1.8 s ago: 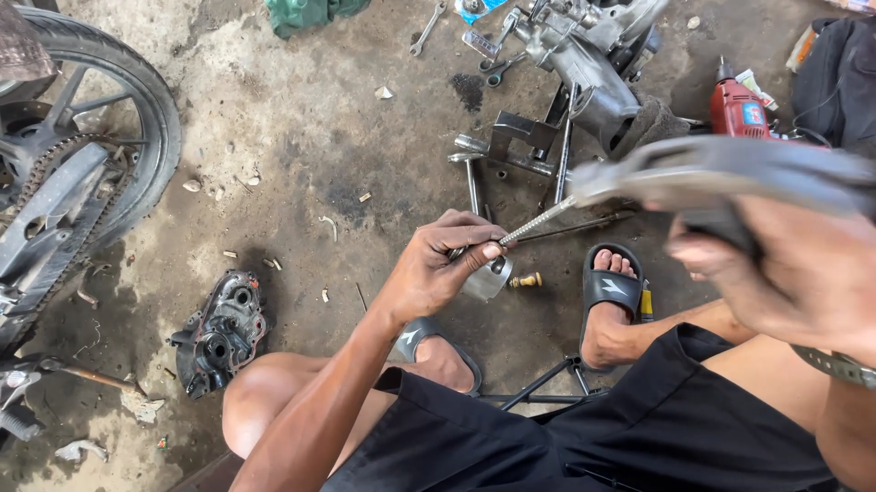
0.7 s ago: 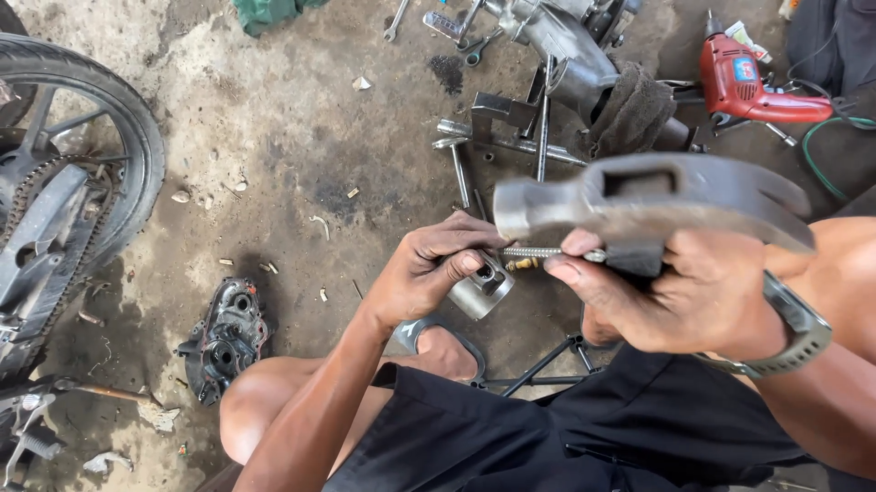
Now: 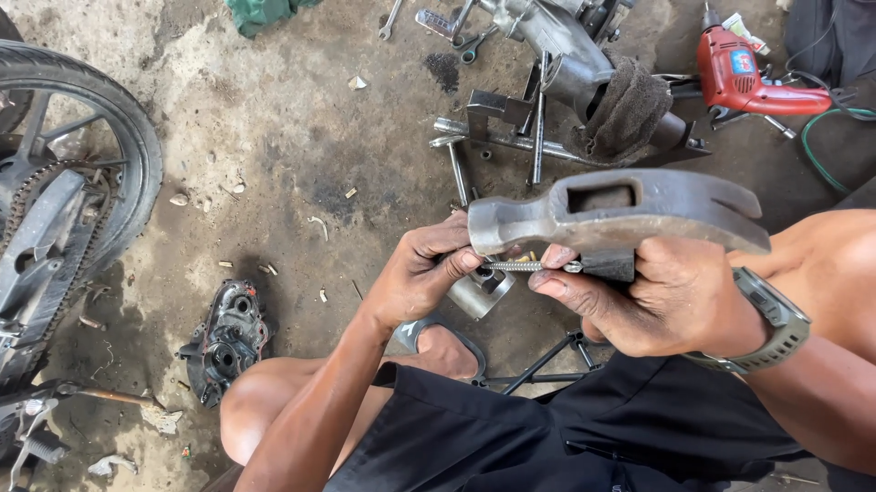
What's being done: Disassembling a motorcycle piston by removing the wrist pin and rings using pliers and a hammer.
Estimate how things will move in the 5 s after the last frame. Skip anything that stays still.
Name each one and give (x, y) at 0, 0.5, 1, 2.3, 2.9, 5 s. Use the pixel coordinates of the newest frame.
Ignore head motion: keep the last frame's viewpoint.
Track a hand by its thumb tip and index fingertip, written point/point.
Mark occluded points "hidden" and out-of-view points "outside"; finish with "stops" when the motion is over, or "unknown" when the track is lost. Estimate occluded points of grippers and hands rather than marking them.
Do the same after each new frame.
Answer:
claw hammer: (613, 219) (624, 204) (774, 135) (636, 225) (775, 127) (724, 157)
silver piston: (480, 287) (472, 287) (463, 277) (466, 289) (464, 278) (471, 286)
ribbed metal punch rod: (527, 265) (529, 249) (520, 222) (492, 259) (523, 220) (532, 236)
left hand: (476, 258)/(506, 244) (485, 270)/(498, 256) (474, 253)/(486, 240) (478, 269)/(492, 260) (478, 255)/(487, 246) (485, 265)/(496, 252)
right hand: (549, 286)/(550, 275) (593, 268)/(583, 225) (741, 216)/(718, 223) (577, 292)/(568, 253) (732, 188)/(690, 217) (661, 201)/(660, 179)

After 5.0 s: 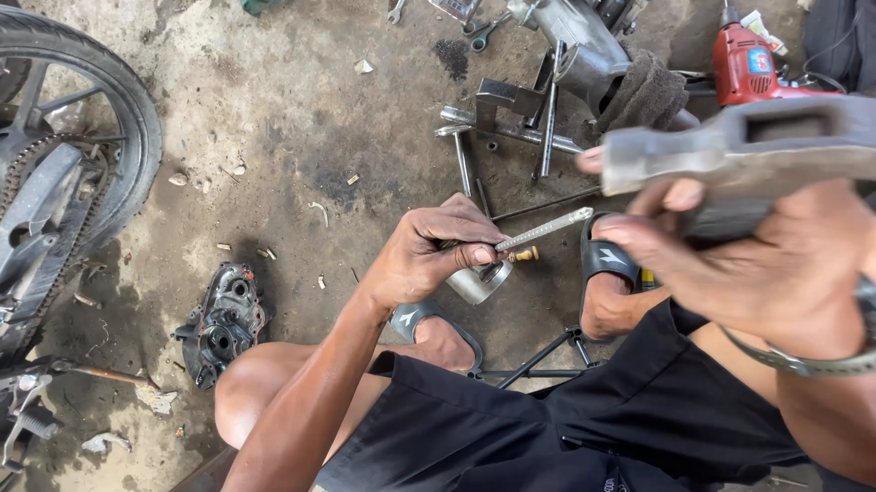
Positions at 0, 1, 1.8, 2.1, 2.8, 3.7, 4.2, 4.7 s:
claw hammer: (746, 157) (799, 179) (658, 193) (776, 94) (627, 166) (615, 247) (707, 209) (671, 187)
silver piston: (478, 277) (469, 275) (467, 270) (464, 237) (489, 281) (470, 285) (463, 273) (459, 265)
ribbed metal punch rod: (543, 230) (534, 235) (519, 231) (462, 112) (547, 217) (526, 221) (515, 223) (516, 225)
left hand: (493, 257)/(505, 244) (485, 254)/(490, 243) (487, 245)/(493, 232) (455, 188)/(464, 179) (500, 257)/(510, 242) (488, 265)/(500, 247) (482, 249)/(488, 239) (482, 249)/(486, 236)
right hand: (677, 200)/(677, 177) (851, 217)/(765, 199) (639, 235)/(626, 204) (713, 124)/(676, 161) (543, 229)/(591, 231) (551, 280)/(557, 251) (690, 249)/(644, 227) (656, 232)/(627, 212)

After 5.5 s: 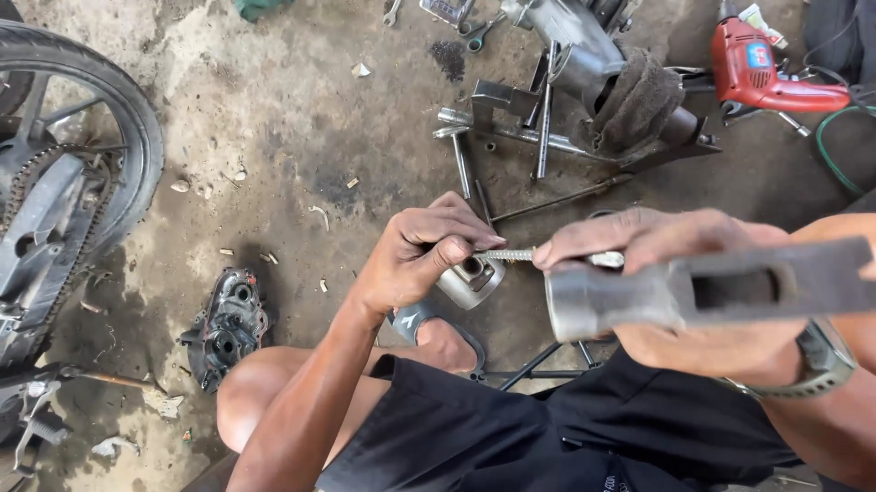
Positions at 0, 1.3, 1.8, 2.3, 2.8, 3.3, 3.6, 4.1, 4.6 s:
claw hammer: (712, 291) (670, 373) (625, 437) (761, 208) (669, 220) (640, 188) (645, 265) (598, 299) (733, 214)
silver piston: (471, 279) (476, 282) (479, 285) (464, 275) (457, 267) (473, 273) (469, 279) (463, 281) (461, 271)
ribbed metal punch rod: (537, 256) (518, 264) (512, 271) (516, 244) (510, 227) (533, 235) (490, 261) (498, 249) (505, 238)
left hand: (470, 247)/(499, 245) (485, 260)/(506, 247) (490, 271)/(507, 244) (483, 259)/(485, 247) (481, 252)/(479, 241) (494, 261)/(495, 247) (466, 246)/(495, 237) (485, 261)/(490, 253) (477, 258)/(476, 244)
right hand: (603, 309)/(618, 284) (572, 327)/(595, 328) (544, 315)/(595, 336) (783, 245)/(702, 228) (635, 256)/(624, 239) (558, 269)/(580, 221) (550, 277)/(562, 249) (562, 308)/(548, 265) (680, 253)/(670, 238)

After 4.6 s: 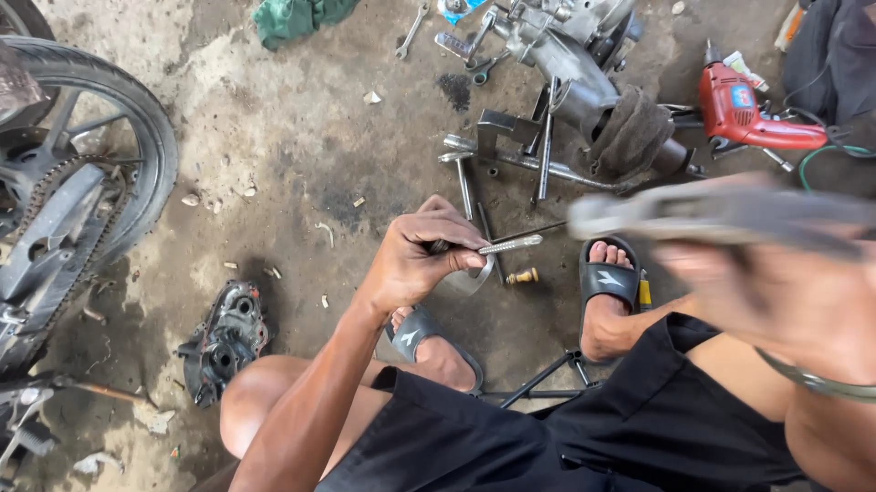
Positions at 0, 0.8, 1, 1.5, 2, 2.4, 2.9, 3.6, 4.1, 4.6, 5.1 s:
claw hammer: (719, 219) (712, 187) (632, 203) (720, 276) (684, 295) (745, 280) (685, 299) (636, 340) (651, 149) (501, 231) (515, 234)
silver piston: (468, 275) (466, 265) (476, 268) (473, 272) (479, 281) (488, 292) (493, 287) (496, 294) (444, 238) (366, 195) (378, 201)
ribbed metal punch rod: (511, 245) (521, 238) (519, 241) (542, 252) (526, 277) (563, 273) (531, 295) (530, 308) (564, 198) (493, 264) (502, 264)
left hand: (484, 262)/(483, 250) (486, 259)/(485, 244) (491, 264)/(491, 247) (464, 246)/(496, 227) (470, 254)/(497, 241) (481, 274)/(504, 250) (487, 281)/(515, 257) (493, 292)/(517, 276) (400, 181)/(445, 191) (337, 182)/(351, 172) (342, 177)/(360, 171)
right hand: (672, 254)/(664, 242) (655, 240)/(636, 216) (556, 288)/(569, 227) (622, 299)/(636, 294) (608, 313)/(610, 294) (646, 313)/(694, 255) (612, 332)/(615, 302) (581, 355)/(566, 319) (588, 168)/(591, 180) (480, 234)/(498, 241) (493, 228)/(503, 237)

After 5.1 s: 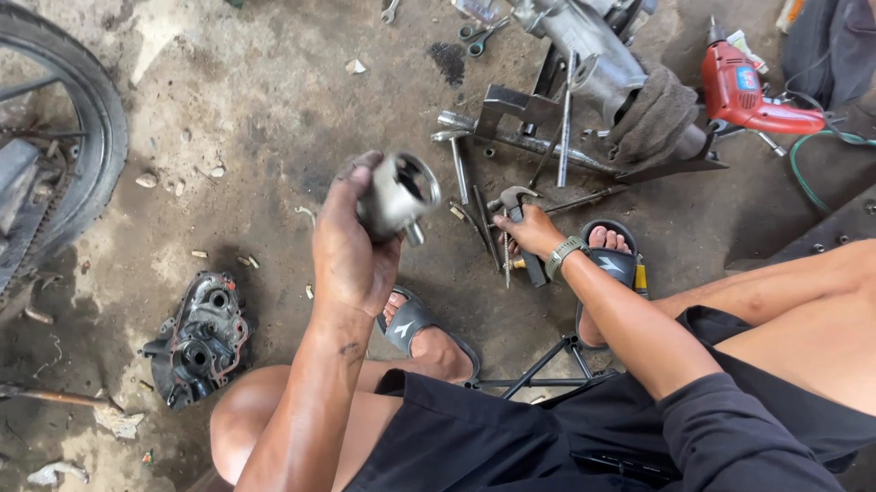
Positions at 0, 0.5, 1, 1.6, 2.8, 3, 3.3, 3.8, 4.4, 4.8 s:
claw hammer: (520, 225) (489, 227) (488, 244) hidden hidden hidden hidden hidden (499, 254) (499, 254)
silver piston: (397, 195) (420, 194) (467, 145) (557, 191) (601, 220) (581, 223) (582, 218) (578, 220) (562, 189) (529, 235)
left hand: (358, 168)/(375, 161) (395, 173)/(404, 167) (426, 110)/(465, 126) (525, 179)/(514, 191) (605, 241)/(560, 221) (585, 239)/(541, 220) (616, 264)/(571, 167) (560, 185)/(574, 159) (487, 177)/(545, 172) (540, 264)/(507, 167)
right hand: (498, 219)/(507, 229) (472, 243)/(491, 230) (486, 251)/(499, 249) (630, 227)/(588, 225) (663, 225)/(630, 258) (644, 220)/(611, 264) (642, 204)/(623, 268) (630, 197)/(617, 269) (654, 154)/(636, 225) (587, 232)/(575, 209)

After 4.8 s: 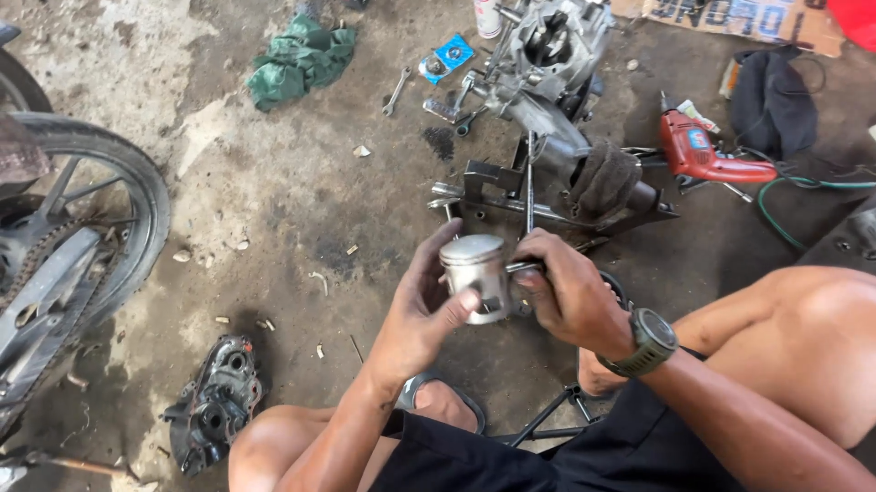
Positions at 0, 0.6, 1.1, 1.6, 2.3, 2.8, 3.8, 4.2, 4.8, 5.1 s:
silver piston: (476, 277) (480, 252) (365, 234) (258, 241) (274, 264) (317, 244) (355, 223) (349, 234) (365, 248) (503, 297)
small needle roller bearing: hidden hidden hidden hidden (638, 273) (625, 371) (557, 359) (571, 350) (667, 239) (668, 130)
left hand: (479, 299)/(458, 224) (488, 267)/(474, 228) (358, 239)/(370, 221) (245, 250)/(259, 233) (252, 267)/(275, 239) (306, 235)/(320, 210) (342, 234)/(356, 213) (336, 240)/(348, 218) (358, 261)/(348, 210) (517, 298)/(512, 257)
right hand: (522, 272)/(516, 255) (536, 237)/(530, 227) (434, 334)/(429, 321) (395, 306)/(387, 303) (578, 339)/(587, 285) (550, 434)/(575, 411) (550, 387)/(555, 349) (573, 359)/(560, 327) (673, 259)/(670, 222) (696, 117)/(655, 123)

